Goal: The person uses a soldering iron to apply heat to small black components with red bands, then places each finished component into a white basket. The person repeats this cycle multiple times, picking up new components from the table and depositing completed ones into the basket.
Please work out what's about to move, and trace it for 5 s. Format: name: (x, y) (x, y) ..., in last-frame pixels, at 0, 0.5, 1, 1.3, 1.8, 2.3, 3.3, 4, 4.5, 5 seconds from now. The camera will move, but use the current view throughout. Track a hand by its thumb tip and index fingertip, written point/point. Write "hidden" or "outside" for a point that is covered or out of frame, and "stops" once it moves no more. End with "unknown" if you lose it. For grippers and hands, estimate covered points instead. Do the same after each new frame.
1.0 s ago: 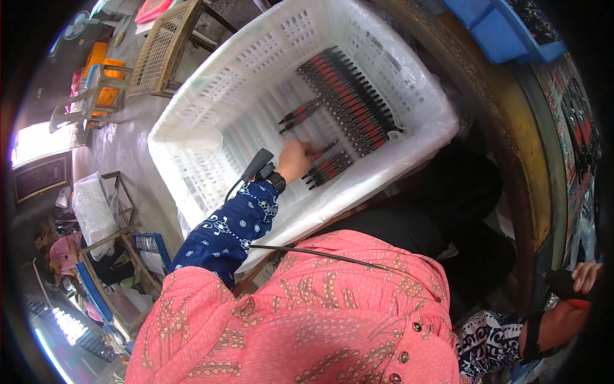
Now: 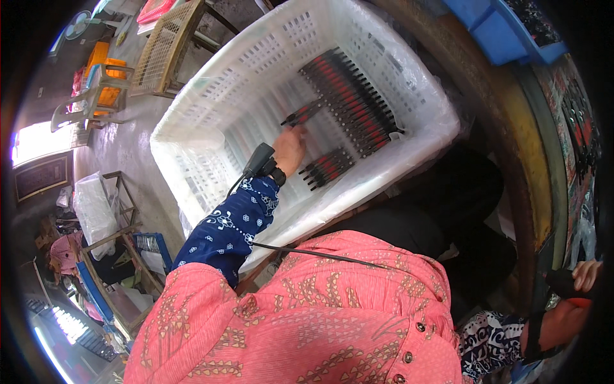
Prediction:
black pen with red band: (303, 117) (304, 118) (310, 136) (318, 151) (318, 154) (318, 154) (318, 154) (318, 154) (318, 154) hidden
black pen with red band: (301, 110) (301, 110) (301, 110) (301, 110) (301, 110) (302, 111) (308, 134) (310, 150) (314, 149) hidden
left hand: (300, 140)/(303, 132) (298, 125)/(296, 119) (308, 138)/(304, 136) (314, 155)/(312, 149) (313, 150)/(313, 145) (297, 118)/(296, 110) (299, 137)/(299, 133) (303, 151)/(301, 148) (308, 155)/(307, 142) (329, 177)/(316, 141)

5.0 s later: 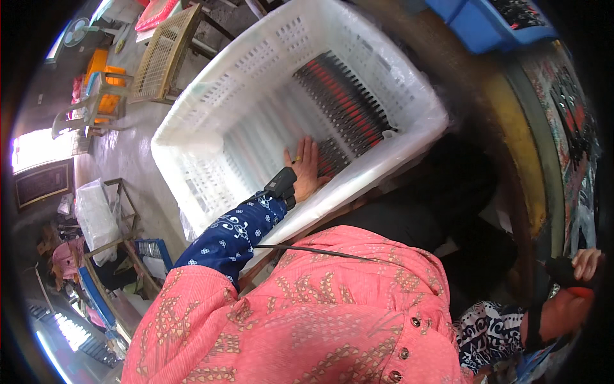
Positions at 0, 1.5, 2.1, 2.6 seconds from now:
black pen with red band: hidden hidden (563, 124) (557, 202)
left hand: (327, 178)/(312, 143) (560, 115)/(564, 108) (564, 116)/(568, 110) (556, 210)/(555, 198)

